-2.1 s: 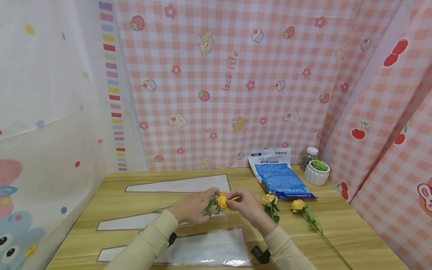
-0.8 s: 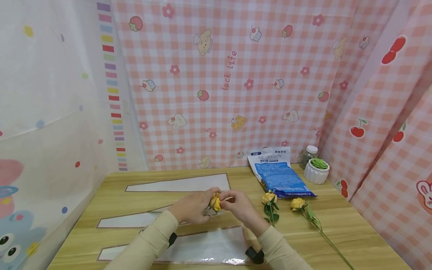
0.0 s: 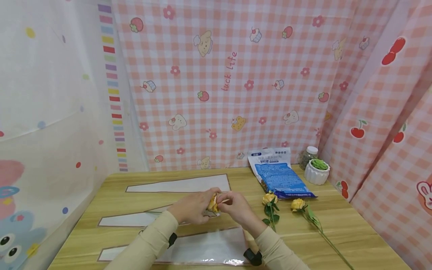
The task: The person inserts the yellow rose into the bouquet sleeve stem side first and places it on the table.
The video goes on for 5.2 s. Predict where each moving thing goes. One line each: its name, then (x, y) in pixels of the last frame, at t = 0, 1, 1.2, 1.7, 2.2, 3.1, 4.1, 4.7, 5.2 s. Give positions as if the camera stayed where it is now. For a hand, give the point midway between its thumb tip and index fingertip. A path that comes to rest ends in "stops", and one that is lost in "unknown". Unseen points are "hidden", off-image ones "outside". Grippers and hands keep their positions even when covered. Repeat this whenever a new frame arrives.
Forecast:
clear tapered bouquet sleeve: (150, 218) (150, 217) (149, 219) (141, 226) (142, 221) (143, 221) (184, 208) (180, 209) (179, 209)
left hand: (215, 201) (214, 201) (215, 201) (211, 200) (209, 199) (205, 202) (179, 209) (172, 210) (171, 209)
right hand: (216, 202) (215, 201) (215, 201) (216, 197) (214, 208) (214, 204) (227, 201) (230, 197) (228, 180)

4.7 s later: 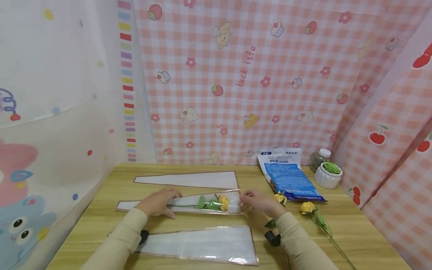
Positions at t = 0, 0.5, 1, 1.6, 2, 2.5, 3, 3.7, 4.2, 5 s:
yellow rose: (223, 203) (222, 203) (222, 203) (222, 203) (222, 203) (222, 203) (222, 203) (222, 203) (211, 201) (217, 173)
clear tapered bouquet sleeve: (188, 203) (187, 204) (187, 204) (187, 204) (187, 204) (187, 204) (187, 204) (187, 204) (185, 202) (209, 171)
clear tapered bouquet sleeve: (191, 180) (191, 180) (191, 180) (194, 179) (199, 180) (197, 182) (195, 184) (189, 168) (180, 168) (174, 176)
left hand: (180, 204) (179, 203) (178, 204) (177, 204) (178, 203) (180, 203) (185, 186) (188, 168) (182, 167) (178, 175)
right hand: (239, 195) (237, 177) (230, 179) (233, 179) (238, 173) (238, 167) (230, 170) (218, 171) (214, 202) (220, 171)

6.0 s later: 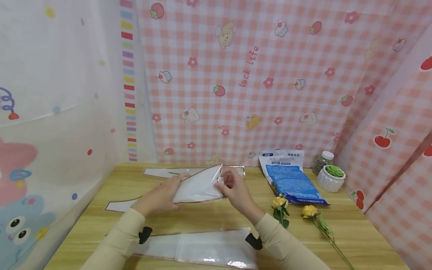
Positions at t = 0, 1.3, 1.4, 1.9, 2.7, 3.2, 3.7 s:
clear tapered bouquet sleeve: (189, 191) (194, 194) (195, 195) (206, 199) stops
left hand: (187, 188) (199, 187) (199, 189) (217, 204) (211, 197) (208, 198) (206, 198)
right hand: (217, 178) (214, 188) (214, 189) (213, 191) (213, 190) (214, 197) (236, 190)

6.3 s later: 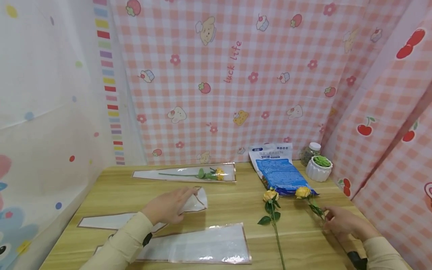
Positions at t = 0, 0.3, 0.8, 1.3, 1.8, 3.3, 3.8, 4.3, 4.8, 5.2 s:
clear tapered bouquet sleeve: (190, 204) (190, 204) (189, 204) (190, 204) (190, 203) (190, 202) (192, 200) (193, 198) (197, 197) (200, 196)
yellow rose: (303, 193) (305, 183) (308, 173) (315, 163) (326, 152) (341, 138) (338, 134) (336, 134) (331, 132) (321, 130)
left hand: (192, 201) (191, 201) (191, 202) (191, 201) (191, 200) (192, 199) (193, 197) (195, 196) (199, 192) (203, 191)
right hand: (315, 214) (315, 204) (314, 196) (315, 186) (318, 179) (319, 162) (310, 157) (303, 153) (297, 151) (289, 150)

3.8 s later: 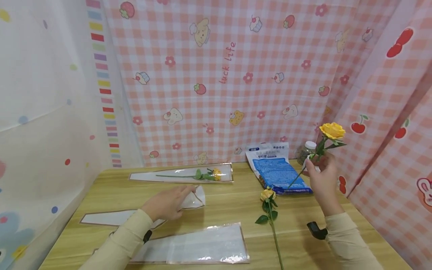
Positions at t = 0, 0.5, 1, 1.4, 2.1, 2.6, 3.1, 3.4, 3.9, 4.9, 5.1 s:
clear tapered bouquet sleeve: (189, 201) (191, 199) (194, 198) (198, 197) (200, 196) stops
yellow rose: (331, 132) (330, 132) (324, 131) (315, 128) (296, 129) (285, 134) (271, 138) (269, 143) (259, 153) (247, 159) (247, 156)
left hand: (190, 198) (192, 197) (196, 193) (200, 192) (202, 192) (204, 192) stops
right hand: (306, 156) (298, 152) (292, 150) (284, 149) (268, 151) (258, 154) (248, 156) (245, 159) (234, 165) (222, 172) (232, 166)

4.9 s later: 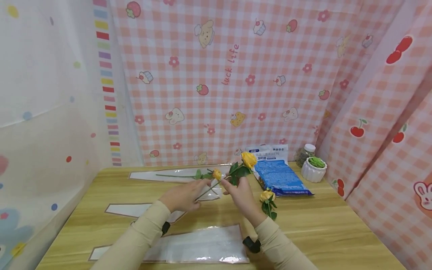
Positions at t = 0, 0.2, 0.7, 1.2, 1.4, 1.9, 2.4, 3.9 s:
yellow rose: (248, 160) (248, 157) (247, 163) (245, 175) (247, 176) (245, 178) (240, 182) (225, 186)
right hand: (224, 173) (233, 167) (250, 160) (247, 169) (248, 172) (247, 173) (242, 178) (228, 182)

